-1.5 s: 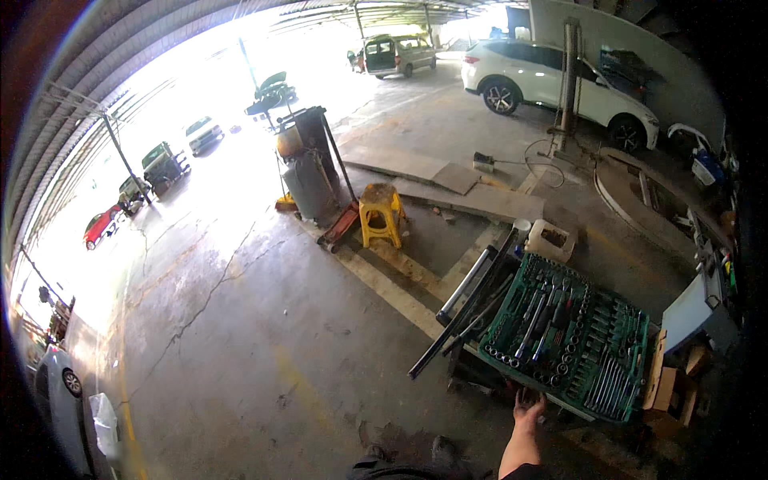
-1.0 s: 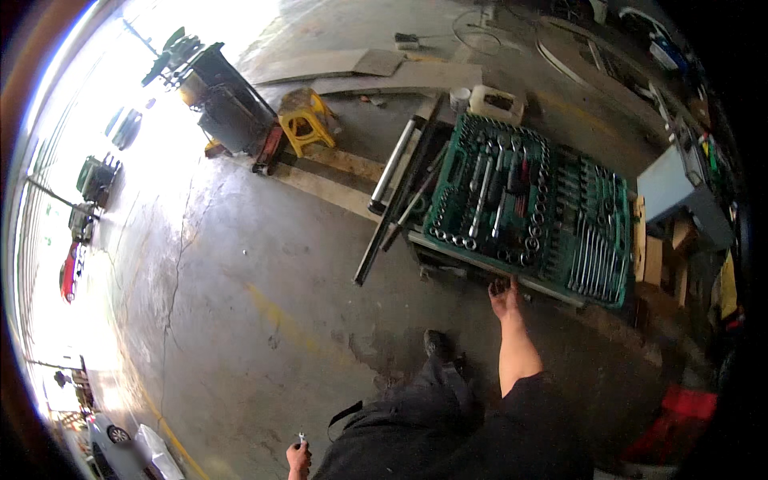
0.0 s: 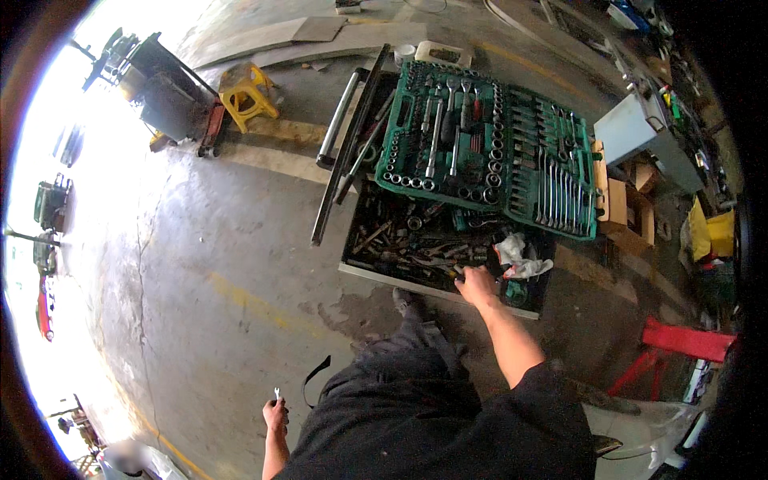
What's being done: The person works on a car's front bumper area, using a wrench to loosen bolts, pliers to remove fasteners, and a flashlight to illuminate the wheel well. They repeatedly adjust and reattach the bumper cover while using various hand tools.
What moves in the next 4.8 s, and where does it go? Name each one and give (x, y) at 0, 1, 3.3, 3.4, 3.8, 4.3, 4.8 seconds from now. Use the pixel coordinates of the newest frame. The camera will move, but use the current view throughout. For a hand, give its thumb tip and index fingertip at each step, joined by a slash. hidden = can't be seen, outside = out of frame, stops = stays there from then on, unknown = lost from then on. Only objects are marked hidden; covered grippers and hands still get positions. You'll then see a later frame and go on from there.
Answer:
slip-joint pliers with black and yellow handles: hidden (412, 281) outside outside outside outside outside
small silver bolt: (278, 395) (313, 419) outside outside outside outside outside
left hand: (281, 395)/(283, 402) (319, 422)/(321, 428) outside outside outside outside outside
right hand: (459, 281)/(466, 275) (420, 304)/(419, 303) outside outside outside outside outside

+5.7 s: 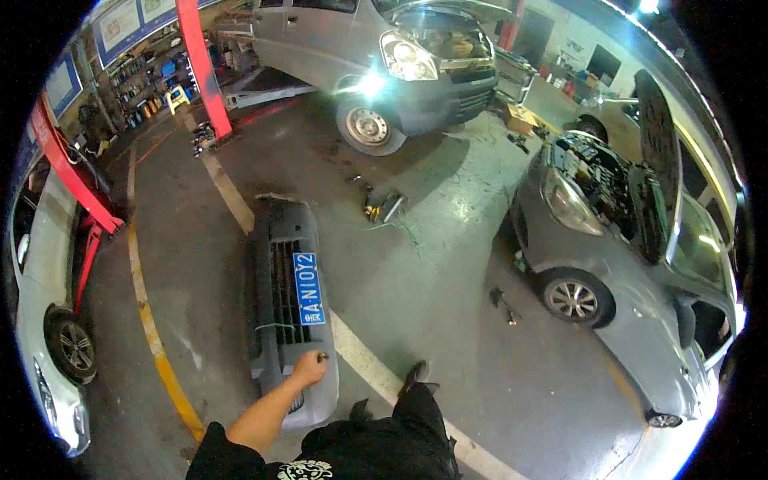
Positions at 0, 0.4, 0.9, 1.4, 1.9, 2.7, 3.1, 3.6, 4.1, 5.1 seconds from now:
slip-joint pliers with black and yellow handles: (447, 431) (488, 346) (451, 254) (428, 239) (388, 206) (351, 202) (373, 131) hidden hidden (392, 116)
small silver bolt: (322, 356) (326, 284) (344, 147) (371, 103) (388, 102) (382, 96) (371, 98) (376, 108) (382, 109) (390, 102)
dark gray front bumper cover: (442, 104) (442, 104) (442, 104) (442, 104) (442, 104) (442, 104) (442, 104) (423, 106) (417, 104) (399, 94)
left hand: (321, 359)/(323, 359) (323, 290)/(332, 287) (345, 147)/(350, 149) (376, 103)/(374, 106) (391, 102)/(389, 102) (387, 97)/(387, 98) (378, 103)/(385, 99) (384, 107)/(387, 106) (385, 107)/(388, 106) (393, 103)/(395, 99)
right hand: (444, 458)/(442, 460) (484, 343)/(484, 350) (447, 259)/(445, 261) (422, 238)/(420, 242) (374, 204)/(373, 207) (341, 199)/(343, 202) (360, 136)/(366, 136) (375, 130)/(379, 125) (384, 120)/(386, 116) (378, 126)/(385, 121)

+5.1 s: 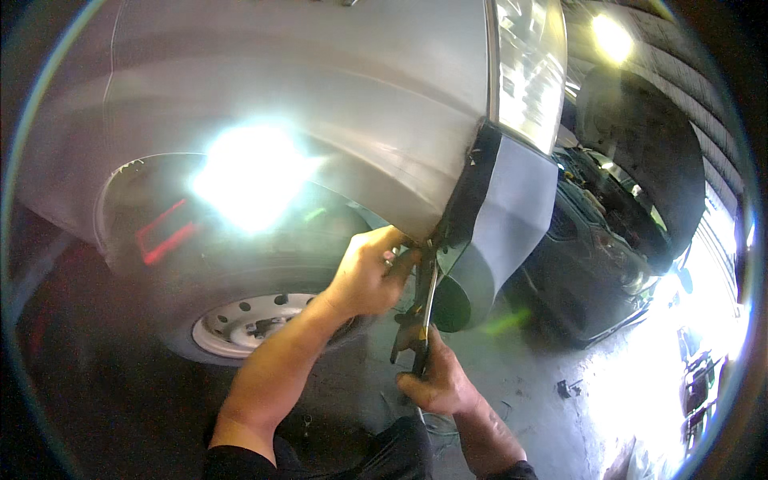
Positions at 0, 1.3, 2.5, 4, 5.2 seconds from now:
slip-joint pliers with black and yellow handles: (424, 310) (417, 316) hidden (398, 332) (410, 313)
black and red work light: (222, 198) (304, 341) (476, 279) (429, 253) (390, 274)
dark gray front bumper cover: (510, 222) (510, 222) hidden (557, 241) (559, 216)
left hand: (414, 254)/(423, 236) (293, 415)/(278, 364) (488, 356)/(464, 294) outside/(429, 386) outside/(408, 363)
right hand: (401, 383)/(402, 344) (409, 366)/(406, 334) (414, 405)/(401, 375) (392, 401)/(393, 343) (408, 381)/(411, 316)

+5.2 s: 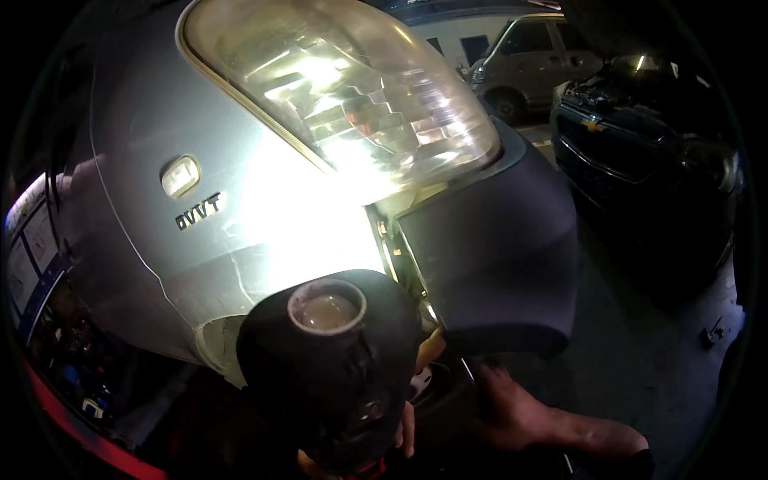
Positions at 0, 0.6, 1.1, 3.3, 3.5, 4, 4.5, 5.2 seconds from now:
slip-joint pliers with black and yellow handles: (462, 362) (469, 368) (475, 372) hidden hidden hidden hidden hidden
black and red work light: (332, 372) (316, 365) (306, 400) (346, 473) (424, 431) (373, 460) (360, 465) (390, 460)
silver open-end wrench: hidden hidden hidden hidden (513, 449) (450, 416) (450, 337) (429, 327)
dark gray front bumper cover: (498, 252) (496, 248) (493, 254) (547, 323) (479, 298) (491, 290) (499, 285) (500, 299)
left hand: outside/(386, 424) (323, 472)/(394, 418) (385, 443)/(402, 419) (313, 453)/(355, 463) (420, 414)/(437, 408) (417, 412)/(426, 403) (420, 394)/(420, 389) (435, 449)/(421, 441)
right hand: (471, 424)/(465, 365) (489, 399)/(474, 360) (488, 413)/(465, 379) (517, 442)/(518, 445) (518, 460)/(521, 457) (471, 437)/(470, 438) (466, 351)/(444, 374) (443, 347)/(425, 356)

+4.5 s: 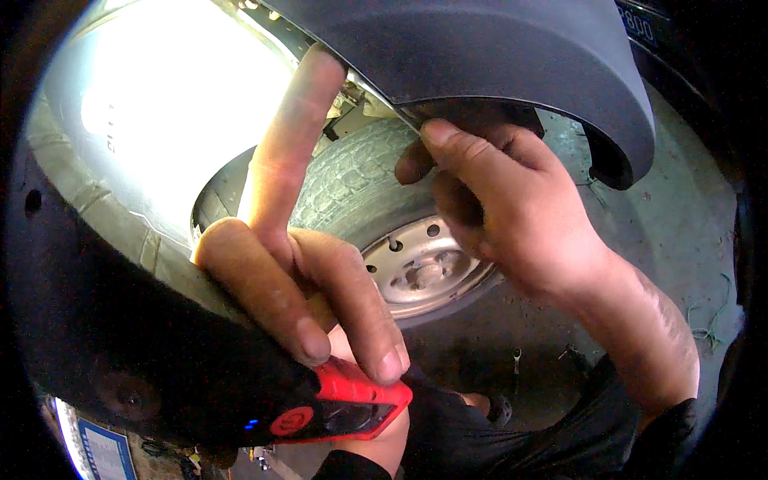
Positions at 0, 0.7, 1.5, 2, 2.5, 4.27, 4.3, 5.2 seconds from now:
black and red work light: (168, 348) (163, 337) (180, 278) (203, 284) (219, 313) (189, 287) (188, 287) (423, 435)
silver open-end wrench: (398, 113) (366, 112) (431, 132) (459, 143) (410, 124) hidden hidden hidden
dark gray front bumper cover: (492, 54) (477, 44) (441, 37) (464, 50) (472, 69) (460, 49) (460, 49) (515, 62)
left hand: (307, 206)/(324, 201) (299, 334)/(304, 313) (284, 223)/(293, 217) (331, 281)/(327, 263) (341, 279)/(338, 269) (324, 276)/(317, 279) (327, 274)/(318, 279) (475, 403)/(424, 336)
right hand: (435, 130)/(421, 188) (393, 134)/(391, 168) (430, 128)/(427, 116) (478, 170)/(470, 146) (482, 181)/(455, 145) (461, 164)/(456, 158) (460, 163)/(454, 156) (576, 342)/(576, 331)

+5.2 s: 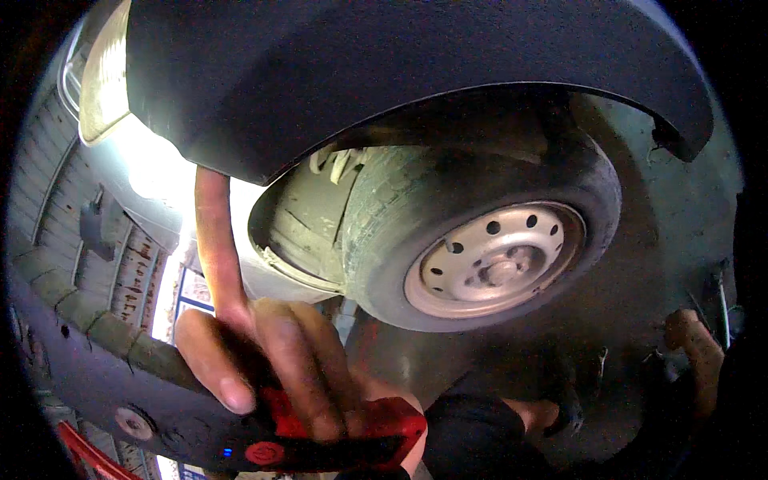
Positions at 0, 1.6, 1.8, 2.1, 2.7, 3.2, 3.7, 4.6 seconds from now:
slip-joint pliers with black and yellow handles: hidden hidden hidden hidden (580, 330) (501, 294) (380, 284) (448, 325)
black and red work light: (174, 408) (333, 379) (352, 383) (218, 387) (212, 360) (199, 363) (201, 371) (241, 366)
dark gray front bumper cover: (396, 60) (572, 59) (580, 65) (314, 150) (164, 255) (156, 247) (183, 251) (285, 108)
left hand: (258, 434)/(243, 385) (322, 313)/(329, 300) (315, 316)/(322, 304) (277, 366)/(291, 362) (257, 365)/(270, 359) (243, 366)/(259, 361) (248, 377)/(264, 371) (302, 331)/(319, 320)
right hand: (664, 347)/(666, 333) (709, 373)/(714, 355) unknown

